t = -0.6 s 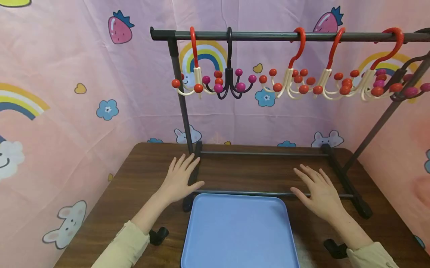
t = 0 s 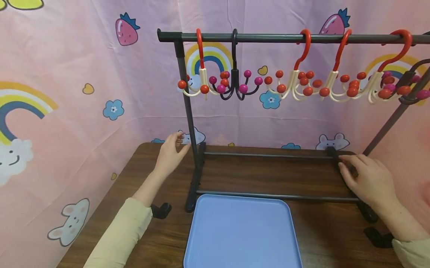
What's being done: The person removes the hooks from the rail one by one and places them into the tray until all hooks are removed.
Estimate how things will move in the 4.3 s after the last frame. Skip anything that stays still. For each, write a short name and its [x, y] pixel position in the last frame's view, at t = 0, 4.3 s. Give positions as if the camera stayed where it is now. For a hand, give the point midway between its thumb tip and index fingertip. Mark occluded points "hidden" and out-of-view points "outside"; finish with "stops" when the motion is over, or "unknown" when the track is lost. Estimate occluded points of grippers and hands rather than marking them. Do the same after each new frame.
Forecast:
left hand: [180, 139] [183, 121]

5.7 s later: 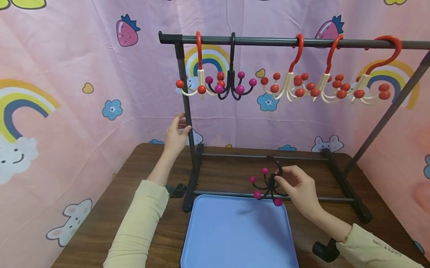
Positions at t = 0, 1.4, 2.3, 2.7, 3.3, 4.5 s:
black hook with magenta balls: [271, 183] [217, 206] [213, 205] stops
right hand: [270, 175] [214, 206] [211, 200] [237, 176] [296, 121] [368, 59]

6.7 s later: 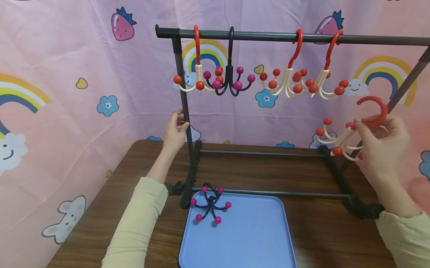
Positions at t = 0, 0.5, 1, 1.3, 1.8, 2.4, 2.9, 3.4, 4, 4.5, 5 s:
red and cream hook: [348, 135] [305, 153] [276, 171] [260, 184] [242, 199] [233, 207] stops
right hand: [354, 117] [307, 143] [273, 163] [255, 177] [237, 191] [228, 200] [242, 193] [277, 161] [320, 101] [327, 55] [320, 48]

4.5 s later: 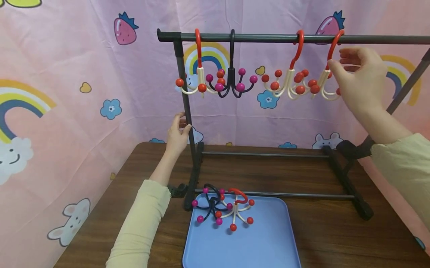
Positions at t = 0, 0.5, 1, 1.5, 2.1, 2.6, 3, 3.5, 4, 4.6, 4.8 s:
red and cream hook: [325, 77] [324, 77] [330, 74] [345, 69] [349, 89] [335, 119] [315, 144] [291, 171] [276, 190] [268, 205] [267, 207]
right hand: [328, 56] [320, 49] [328, 45] [349, 37] [359, 62] [346, 98] [321, 129] [292, 160] [276, 181] [267, 197] [267, 200]

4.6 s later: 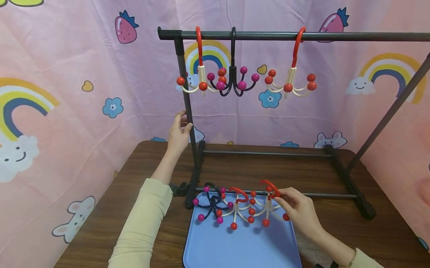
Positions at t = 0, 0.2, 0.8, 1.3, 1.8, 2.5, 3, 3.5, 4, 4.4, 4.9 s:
red and cream hook: [269, 204] [268, 206] [263, 208] [258, 206] stops
red and cream hook: [292, 74] [292, 74] [292, 74] [292, 74] [292, 74] [290, 74] [291, 75] [286, 72] [274, 105] [256, 140] [237, 177]
right hand: [268, 196] [267, 199] [263, 205] [279, 158] [287, 100] [283, 47] [283, 48] [280, 45] [269, 81] [252, 120] [229, 163]

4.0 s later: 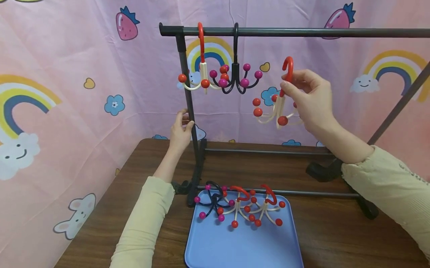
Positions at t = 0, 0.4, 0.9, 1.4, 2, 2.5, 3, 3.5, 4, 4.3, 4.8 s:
red and cream hook: [280, 103] [260, 140] [240, 177] [220, 214] [207, 228] [208, 232] stops
right hand: [275, 79] [256, 119] [232, 163] [211, 203] [200, 223] [205, 230] [216, 197] [222, 115] [232, 54] [226, 48] [225, 48]

